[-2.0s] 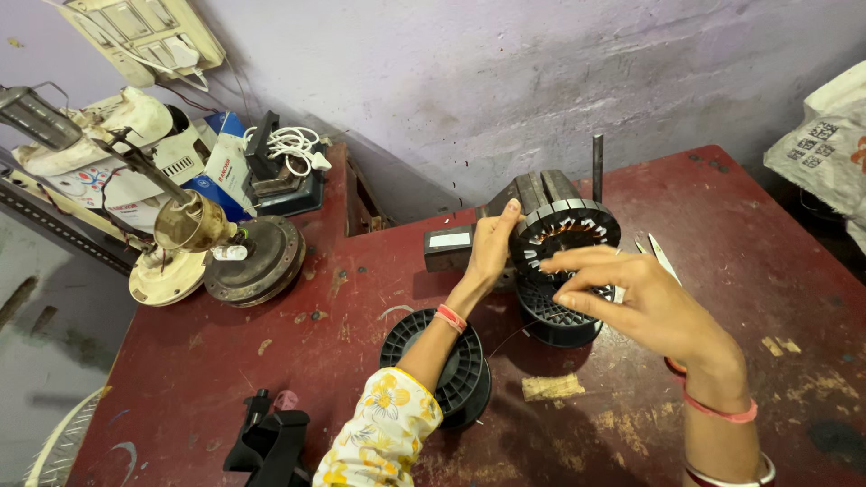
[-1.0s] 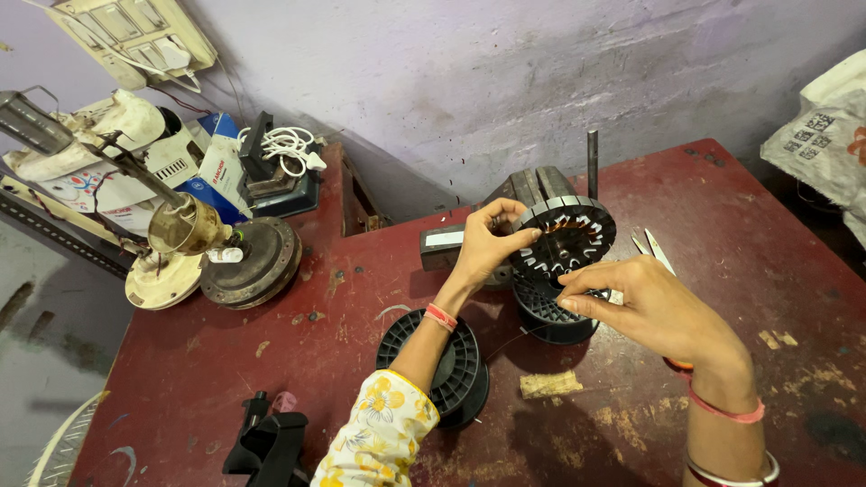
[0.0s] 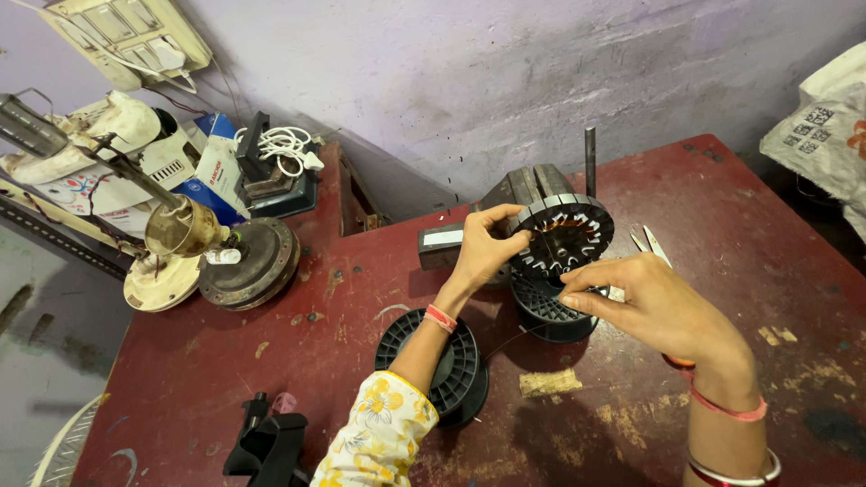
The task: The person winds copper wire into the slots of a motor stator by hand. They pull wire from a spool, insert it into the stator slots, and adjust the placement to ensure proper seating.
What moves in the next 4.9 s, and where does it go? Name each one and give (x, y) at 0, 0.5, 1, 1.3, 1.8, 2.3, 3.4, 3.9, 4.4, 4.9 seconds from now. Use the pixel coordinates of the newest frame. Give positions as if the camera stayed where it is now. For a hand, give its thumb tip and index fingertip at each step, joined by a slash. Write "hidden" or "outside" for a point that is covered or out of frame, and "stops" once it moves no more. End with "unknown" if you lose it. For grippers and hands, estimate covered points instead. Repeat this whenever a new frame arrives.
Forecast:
thin copper wire strand: (559, 289) (557, 291) (554, 291) (554, 293) (556, 293) (555, 294) (569, 300) (561, 315) (573, 319) (521, 366)
left hand: (528, 233)/(532, 217) (537, 233)/(537, 217) (540, 234)/(536, 226) (542, 238)/(542, 227) (528, 236)/(530, 226) (528, 242)/(527, 206) (475, 419)/(477, 315) (484, 388)/(438, 296) (571, 415)/(572, 405) (567, 444)/(567, 426)
right hand: (563, 301)/(563, 283) (561, 303)/(560, 286) (557, 305)/(559, 290) (562, 307)/(560, 289) (558, 305)/(559, 288) (558, 309)/(559, 290) (570, 313)/(570, 294) (564, 325)/(561, 310) (587, 329)/(577, 319) (516, 370)/(514, 357)

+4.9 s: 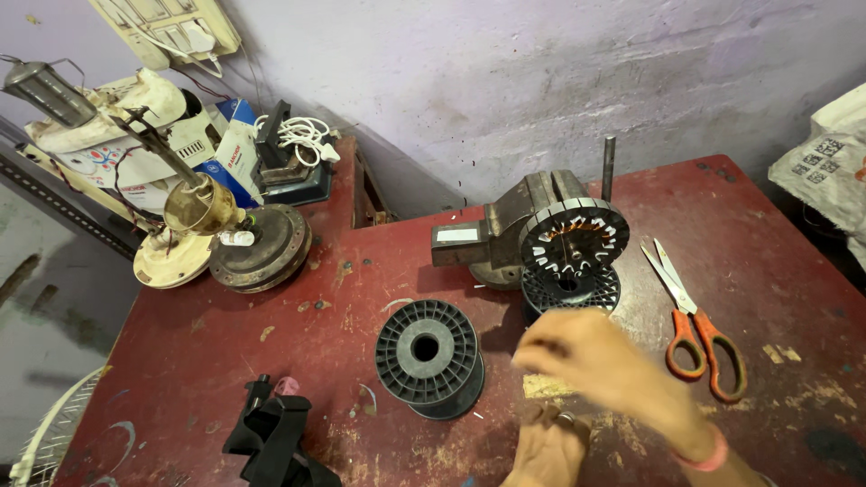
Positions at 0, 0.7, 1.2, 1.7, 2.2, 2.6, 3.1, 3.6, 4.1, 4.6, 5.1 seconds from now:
black spool of copper wire: (430, 358) (430, 358) (430, 358) (434, 350) (422, 310) (367, 340) (397, 299) (445, 307) (455, 307) (400, 326) (360, 310)
thin copper wire strand: (528, 363) (476, 417) (467, 401) (510, 370) (540, 363) (612, 332) hidden hidden hidden (565, 301) (771, 231)
left hand: (566, 446)/(567, 428) (564, 457)/(569, 429) (556, 454)/(557, 431) (481, 392)/(472, 287) (390, 307)/(373, 272) (323, 331)/(332, 293) (384, 315)/(336, 264) (428, 342)/(375, 260) (454, 337)/(395, 264) (329, 323)/(352, 294) (304, 310)/(317, 293)
right hand: (526, 362)/(524, 350) (474, 433)/(475, 414) (466, 412)/(469, 407) (517, 372)/(515, 374) (546, 364)/(542, 364) (619, 336)/(616, 331) (584, 384)/(572, 326) (495, 373)/(491, 275) (486, 347)/(480, 299) (584, 300)/(571, 304) (793, 224)/(766, 238)

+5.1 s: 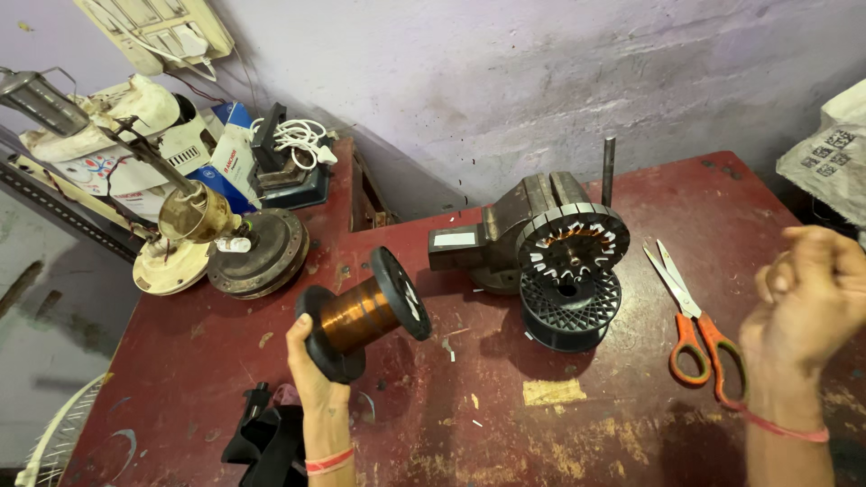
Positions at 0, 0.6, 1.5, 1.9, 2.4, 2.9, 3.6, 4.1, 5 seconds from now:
black spool of copper wire: (361, 315) (411, 298) (385, 311) (406, 312) (430, 322) (429, 318) (413, 404) (380, 343) (398, 359)
thin copper wire strand: (782, 237) (734, 250) (673, 268) (627, 311) (569, 365) (511, 420) (560, 345) (664, 341) (531, 273)
left hand: (303, 318)/(317, 299) (336, 312)/(357, 280) (336, 312)/(337, 294) (353, 318)/(353, 289) (355, 326)/(383, 300) (357, 333)/(386, 300) (333, 412)/(383, 329) (389, 343)/(331, 309) (514, 244)/(517, 208)
right hand: (806, 229)/(777, 244) (479, 371)/(500, 265) (689, 269)/(681, 267) (656, 270)/(694, 217) (512, 388)/(493, 345) (508, 427)/(477, 359) (569, 349)/(558, 347) (676, 344)/(662, 341) (538, 278)/(550, 262)

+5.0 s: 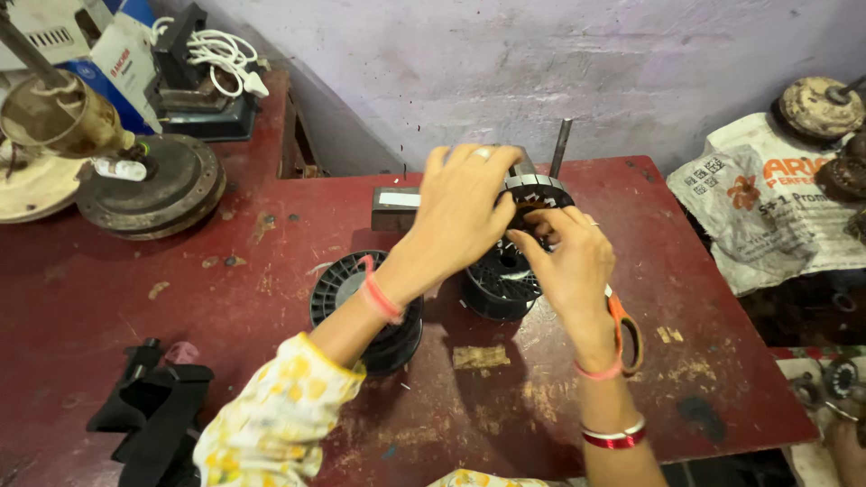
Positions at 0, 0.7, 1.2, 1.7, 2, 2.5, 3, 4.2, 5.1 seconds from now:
thin copper wire strand: (514, 229) (517, 227) (516, 229) (549, 193) (532, 197) (501, 217) (509, 218) (520, 208) (522, 208)
left hand: (507, 197)/(516, 160) (510, 216)/(510, 195) (513, 218)/(506, 208) (495, 201)/(488, 199) (481, 202)/(476, 202) (492, 214)/(485, 213) (480, 198)/(476, 201) (498, 173)/(504, 177) (495, 182)/(499, 181)
right hand: (515, 236)/(529, 222) (521, 228)/(528, 221) (521, 232)/(528, 226) (556, 193)/(558, 191) (540, 197)/(544, 192) (504, 224)/(505, 212) (517, 225)/(517, 212) (526, 212)/(527, 202) (531, 211)/(532, 199)

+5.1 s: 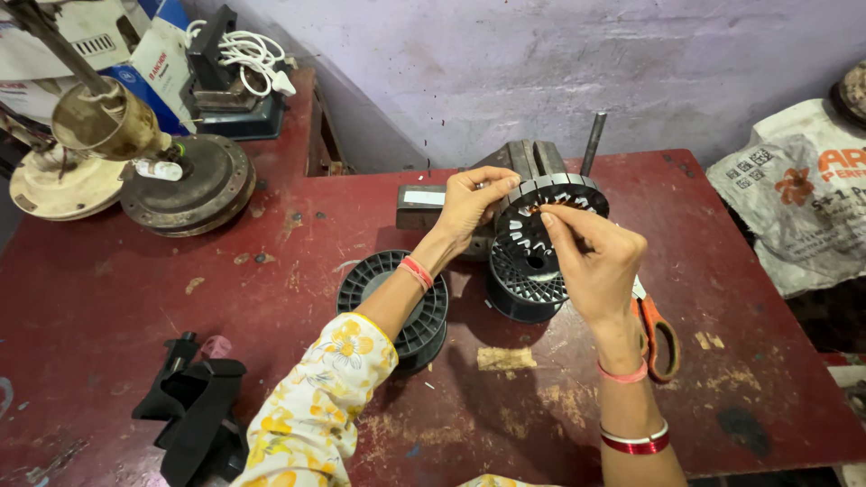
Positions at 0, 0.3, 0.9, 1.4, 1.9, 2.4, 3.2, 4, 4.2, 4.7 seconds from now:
thin copper wire strand: (540, 210) (554, 206) (552, 222) (566, 257) (569, 270) (563, 275) (555, 281) (595, 262) (598, 283) (581, 276)
left hand: (513, 182)/(517, 180) (518, 180)/(521, 176) (523, 181)/(528, 179) (515, 194)/(519, 190) (521, 195)/(522, 193) (526, 211)/(518, 192) (537, 221)/(525, 191) (600, 335)/(588, 298) (595, 347)/(601, 346) (579, 296)/(587, 309)
right hand: (549, 215)/(550, 202) (562, 209)/(564, 200) (559, 225)/(562, 218) (571, 263)/(575, 255) (578, 278)/(579, 269) (571, 280)/(573, 272) (563, 287)/(562, 281) (617, 247)/(602, 246) (619, 245)/(605, 244) (593, 256)/(577, 255)

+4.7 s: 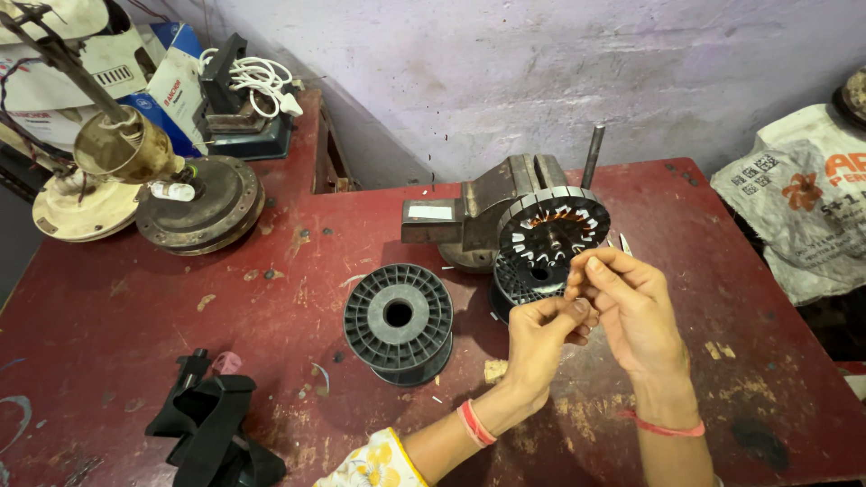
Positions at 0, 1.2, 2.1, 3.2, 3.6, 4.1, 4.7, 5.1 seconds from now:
thin copper wire strand: (586, 284) (563, 252) (534, 234) (546, 229) (553, 253) (560, 276) (560, 273) (563, 282)
left hand: (584, 304)/(593, 317) (552, 269)/(551, 257) (506, 199)/(504, 196) (523, 189)/(532, 185) (522, 202)/(536, 195) (525, 206)/(529, 197) stops
right hand: (597, 265)/(581, 264) (602, 235)/(576, 237) (543, 241)/(543, 229) (561, 232)/(557, 219) (565, 255)/(561, 245) (576, 281)/(567, 271) (580, 285)/(570, 279) (581, 286)/(574, 281)

